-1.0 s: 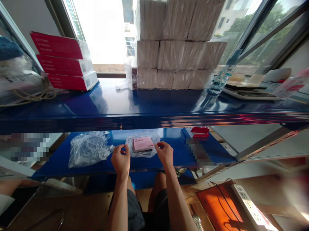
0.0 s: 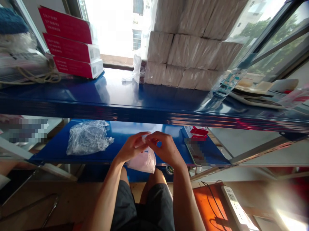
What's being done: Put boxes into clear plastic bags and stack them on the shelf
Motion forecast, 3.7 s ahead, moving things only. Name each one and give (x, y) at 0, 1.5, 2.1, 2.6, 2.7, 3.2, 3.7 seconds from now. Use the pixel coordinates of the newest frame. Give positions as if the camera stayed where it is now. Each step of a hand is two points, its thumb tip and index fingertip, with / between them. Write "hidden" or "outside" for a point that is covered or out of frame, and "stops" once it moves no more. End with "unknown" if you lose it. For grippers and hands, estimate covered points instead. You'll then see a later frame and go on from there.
pink medicine boxes: (142, 160) (148, 179) (148, 177) (144, 167) (143, 161) (144, 160) (139, 153)
clear plastic bag: (142, 157) (145, 176) (147, 175) (145, 163) (144, 158) (143, 158) (138, 154)
left hand: (149, 144)/(149, 138) (148, 164)/(151, 168) (141, 159)/(148, 158) (127, 149)/(131, 148) (123, 147)/(127, 148) (135, 148)/(135, 149) (135, 150)/(132, 145)
right hand: (148, 139)/(145, 140) (147, 156)/(142, 149) (148, 154)/(147, 156) (165, 146)/(161, 149) (170, 145)/(166, 147) (150, 147)/(152, 145) (142, 149)/(146, 141)

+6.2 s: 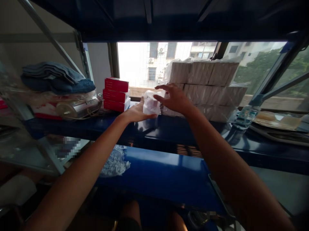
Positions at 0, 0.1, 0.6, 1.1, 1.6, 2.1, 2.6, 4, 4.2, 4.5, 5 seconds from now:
clear plastic bag: (116, 162) (116, 162) (116, 162) (116, 162) (116, 158) (121, 157) (151, 162) (153, 176) (156, 179) (156, 173) (158, 173)
left hand: (156, 114)/(145, 94) (154, 112)/(145, 92) (136, 165)/(141, 163) (128, 170)/(131, 162) (117, 158)/(118, 157) (127, 155)/(130, 151) (136, 177)/(151, 169) (141, 173)/(148, 157) (149, 171)/(156, 168) (152, 179)/(149, 181) (151, 187)/(153, 181)
right hand: (154, 95)/(155, 88) (160, 90)/(159, 88) (143, 164)/(141, 167) (140, 168)/(140, 171) (141, 168)/(141, 171) (144, 166)/(144, 165) (162, 166)/(172, 151) (162, 181)/(164, 181) (161, 175)/(158, 176) (166, 180)/(170, 179) unknown

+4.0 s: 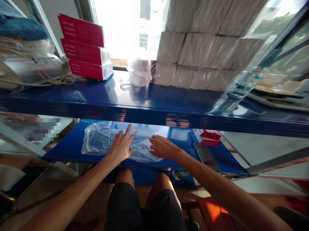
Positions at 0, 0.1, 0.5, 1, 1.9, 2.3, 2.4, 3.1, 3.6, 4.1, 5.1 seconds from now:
clear plastic bag: (143, 150) (146, 152) (146, 147) (148, 146) (143, 146) (146, 145) (147, 146) (149, 144) stops
red and white medicine boxes: (208, 135) (208, 135) (208, 135) (208, 135) (208, 135) (208, 135) (208, 135) (208, 135) (207, 136) (172, 139) (158, 149)
left hand: (131, 148)/(138, 133) (139, 146)/(146, 143) (142, 152)/(139, 154) (142, 159)/(144, 153) (139, 149)/(137, 150) (139, 149)/(141, 141) (141, 147)/(144, 141) (155, 156)/(161, 153) (169, 158)/(173, 150) (159, 146)/(153, 130) (147, 157)/(143, 140)
right hand: (152, 153)/(154, 152) (151, 148)/(148, 149) (156, 152)/(160, 150) unknown

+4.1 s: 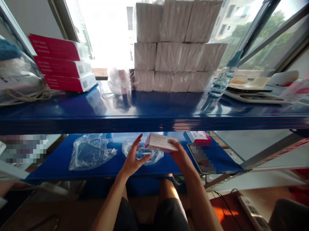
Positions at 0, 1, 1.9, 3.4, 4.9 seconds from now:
clear plastic bag: (141, 151) (141, 151) (141, 151) (138, 156) (137, 149)
red and white medicine boxes: (162, 143) (145, 156) (141, 160) (142, 147) (136, 154)
left hand: (149, 152)/(142, 136) (133, 166)/(130, 148) (132, 161)/(127, 153) (134, 164)/(133, 147) (130, 138)/(132, 134)
right hand: (172, 140)/(165, 138) (153, 169)/(159, 149) (153, 162)/(155, 155) (147, 155)/(147, 143) (145, 139)/(145, 136)

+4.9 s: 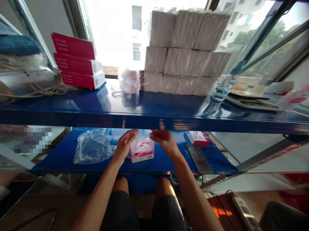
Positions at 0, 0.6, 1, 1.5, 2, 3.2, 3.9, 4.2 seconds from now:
clear plastic bag: (142, 145) (140, 156) (142, 155) (141, 156) (144, 157) (144, 155) (143, 153) (141, 155)
red and white medicine boxes: (142, 150) (142, 159) (143, 159) (142, 160) (144, 159) (144, 157) (143, 155) (142, 157)
left hand: (136, 135)/(138, 132) (149, 142)/(146, 151) (147, 138)/(147, 147) (148, 138)/(146, 143) (142, 145)/(147, 150) (135, 157)/(133, 160) (137, 151)/(137, 150) (134, 155)/(133, 152)
right hand: (150, 136)/(150, 134) (147, 140)/(145, 136) (148, 143)/(150, 146) (146, 145)/(148, 150) (147, 145)/(142, 142) (157, 144)/(156, 147) (147, 153)/(151, 150) (147, 155)/(153, 149)

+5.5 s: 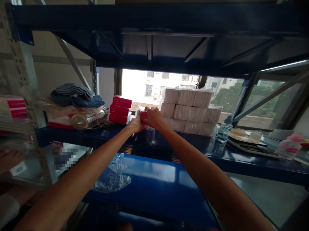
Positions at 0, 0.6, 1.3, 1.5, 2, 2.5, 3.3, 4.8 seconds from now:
clear plastic bag: (113, 176) (113, 176) (113, 176) (113, 176) (128, 170) (148, 175) (147, 176) (157, 182)
left hand: (147, 127)/(139, 110) (148, 127)/(146, 118) (142, 184)/(144, 180) (141, 186)/(144, 183) (139, 188)/(142, 183) (139, 191)/(142, 184) (134, 182)/(138, 161) (142, 190)/(143, 172)
right hand: (141, 117)/(145, 111) (161, 112)/(159, 108) (149, 178)/(148, 182) (149, 180)/(148, 184) (152, 180)/(150, 183) (154, 196)/(150, 190) (156, 199)/(155, 198) (167, 192)/(168, 187)

